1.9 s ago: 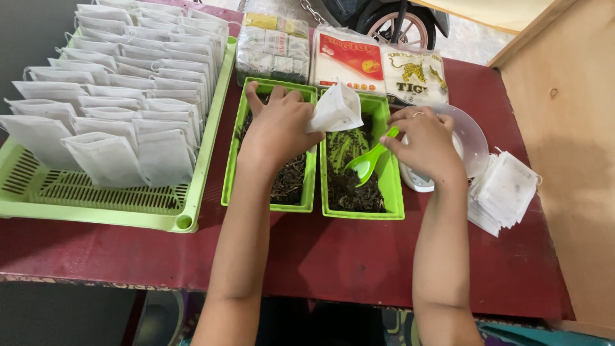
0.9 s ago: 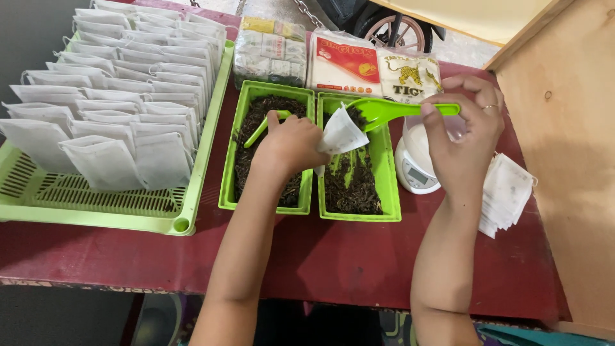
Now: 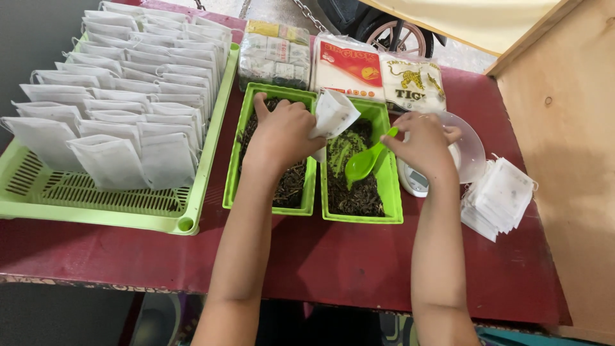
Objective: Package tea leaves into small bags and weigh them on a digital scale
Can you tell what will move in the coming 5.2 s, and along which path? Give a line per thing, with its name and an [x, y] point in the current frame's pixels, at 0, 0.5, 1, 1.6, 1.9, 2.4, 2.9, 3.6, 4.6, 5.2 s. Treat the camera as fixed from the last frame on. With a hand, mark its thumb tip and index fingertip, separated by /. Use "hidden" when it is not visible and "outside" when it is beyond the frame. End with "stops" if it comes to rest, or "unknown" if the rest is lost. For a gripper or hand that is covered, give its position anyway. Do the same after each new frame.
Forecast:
bright green plastic spoon: [371, 156] [372, 179] [367, 185] stops
white drawstring tea bag: [333, 114] [341, 108] [348, 111] [365, 124] [372, 111] [374, 106] [379, 112] [379, 111] [378, 118] [372, 120]
left hand: [320, 142]/[307, 132] [325, 135]/[315, 124] [332, 138]/[322, 125] [350, 163]/[334, 135] [360, 150]/[342, 135] [343, 136]/[335, 130] [363, 148]/[351, 133] [355, 145]/[339, 144] [362, 161]/[350, 143] [359, 149]/[356, 134]
right hand: [382, 143]/[390, 140] [404, 149]/[409, 171] [396, 148]/[407, 159] [381, 128]/[383, 132] [371, 139]/[374, 106] [369, 142]/[363, 122] [365, 150]/[362, 130] [386, 127]/[375, 131] [385, 126]/[388, 115] [370, 129]/[379, 112]

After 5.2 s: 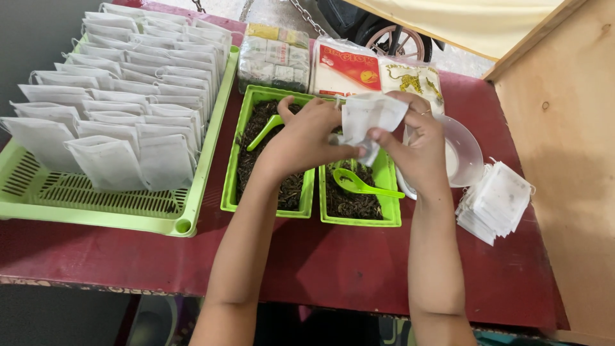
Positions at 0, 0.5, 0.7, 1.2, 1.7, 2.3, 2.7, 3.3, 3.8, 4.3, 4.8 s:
white drawstring tea bag: [370, 123] [374, 115] [379, 111] [375, 120] [378, 120] [366, 137] [364, 137] [358, 139] [364, 130] [344, 121] [339, 110]
left hand: [358, 152]/[355, 137] [361, 137]/[358, 130] [360, 144]/[352, 128] [366, 149]/[359, 129] [361, 146]/[355, 138] [355, 129]/[358, 121] [365, 142]/[360, 102] [350, 121]/[347, 119] [352, 174]/[354, 136] [333, 145]/[331, 129] [328, 139]/[324, 123]
right hand: [369, 132]/[377, 115] [366, 133]/[367, 122] [383, 132]/[383, 126] [368, 133]/[378, 113] [390, 122]/[389, 106] [421, 113]/[379, 112] [375, 131]/[382, 120] [373, 131]/[381, 124] [384, 130]/[390, 123] [378, 186]/[385, 174] [368, 194]/[376, 185]

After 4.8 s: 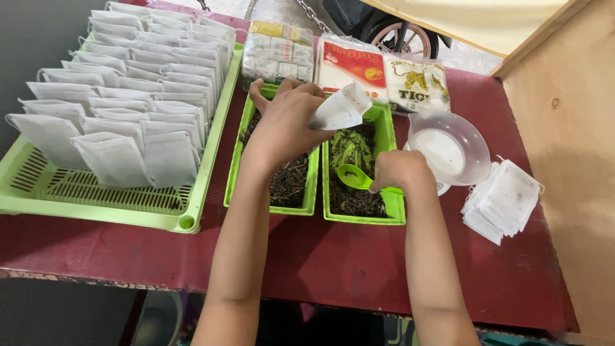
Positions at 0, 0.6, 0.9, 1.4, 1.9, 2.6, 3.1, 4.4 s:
bright green plastic spoon: [365, 183] [374, 148] [353, 140] [366, 165] [396, 139] [390, 112] [393, 135] [361, 178]
white drawstring tea bag: [342, 108] [347, 112] [347, 113] [348, 116] [324, 130] [339, 129] [340, 120] [360, 120]
left hand: [331, 136]/[328, 120] [330, 136]/[328, 123] [331, 137]/[331, 123] [328, 135]/[329, 125] [287, 138]/[294, 142] [334, 140]/[310, 150] [327, 139]/[317, 129] [351, 145]/[333, 118]
right hand: [371, 193]/[380, 184] [385, 140]/[391, 140] [366, 139]/[368, 137] [376, 158]/[375, 160] [424, 127]/[419, 130] [415, 118]/[412, 109] [415, 130]/[416, 131] [379, 115]/[378, 110]

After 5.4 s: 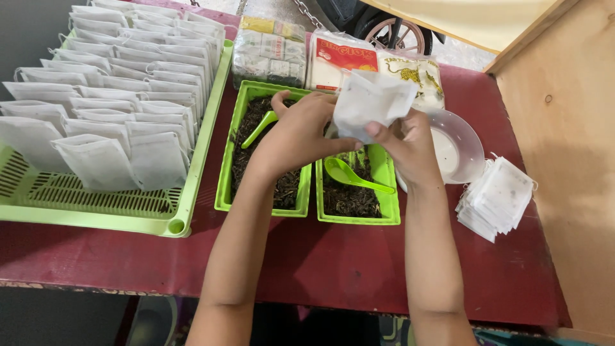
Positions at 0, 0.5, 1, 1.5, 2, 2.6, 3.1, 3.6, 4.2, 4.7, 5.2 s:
white drawstring tea bag: [371, 105] [376, 108] [373, 106] [352, 116] [347, 111] [355, 100] [430, 102] [456, 121] [449, 117] stops
left hand: [359, 145]/[357, 122] [357, 141]/[354, 122] [358, 137]/[354, 127] [337, 120]/[327, 114] [318, 114]/[317, 112] [330, 98]/[331, 99] [405, 92]/[404, 97] [429, 110]/[431, 114] [420, 98]/[424, 88] [423, 92]/[420, 91] [436, 106]/[435, 100]
right hand: [365, 124]/[363, 99] [366, 123]/[369, 109] [365, 120]/[364, 111] [357, 119]/[353, 115] [359, 115]/[357, 114] [372, 106]/[376, 107] [449, 106]/[448, 105] [471, 127]/[470, 125] [479, 128]/[482, 122] [486, 129]/[488, 122] [474, 121]/[473, 113]

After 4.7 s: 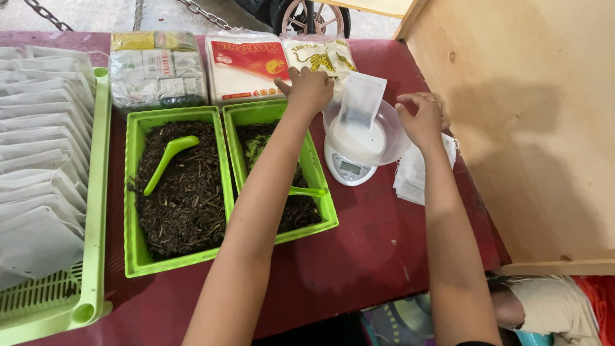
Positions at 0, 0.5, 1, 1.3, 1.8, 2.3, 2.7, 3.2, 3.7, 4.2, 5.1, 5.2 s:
white drawstring tea bag: [361, 101] [364, 99] [367, 101] [343, 93] [175, 100] outside outside outside outside stops
left hand: [329, 81]/[327, 80] [347, 92]/[345, 85] [350, 94]/[347, 91] [316, 86]/[318, 83] [137, 82]/[138, 82] outside outside outside outside outside [377, 96]/[373, 96] [400, 109]/[398, 111]
right hand: [397, 106]/[398, 98] [385, 100]/[383, 91] [383, 102]/[390, 101] [361, 91]/[369, 96] [203, 95]/[214, 98] outside outside outside outside [60, 149]/[57, 148] [387, 102]/[383, 100] [410, 111]/[406, 110]

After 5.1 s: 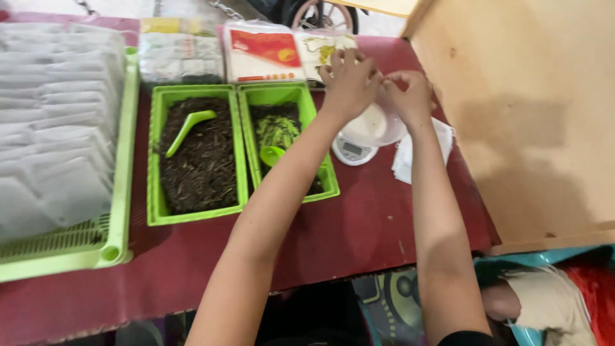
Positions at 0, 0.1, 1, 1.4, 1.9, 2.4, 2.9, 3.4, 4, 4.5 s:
white drawstring tea bag: [437, 144] [437, 144] [423, 142] [387, 96] [269, 62] [249, 77] [247, 96] [258, 92] [256, 99] [244, 107]
left hand: [377, 75]/[373, 76] [398, 88]/[396, 91] [420, 119]/[411, 114] [384, 75]/[383, 78] [258, 58]/[259, 58] [219, 63]/[232, 68] [232, 75]/[232, 79] [244, 93]/[234, 64] [243, 91]/[235, 92] [236, 90]/[232, 93]
right hand: [386, 82]/[383, 81] [408, 92]/[404, 92] [428, 115]/[431, 116] [390, 79]/[386, 79] [272, 74]/[259, 58] [263, 66]/[261, 56] [263, 76]/[259, 74] [256, 83]/[263, 77] [254, 78]/[254, 81] [247, 92]/[243, 85]

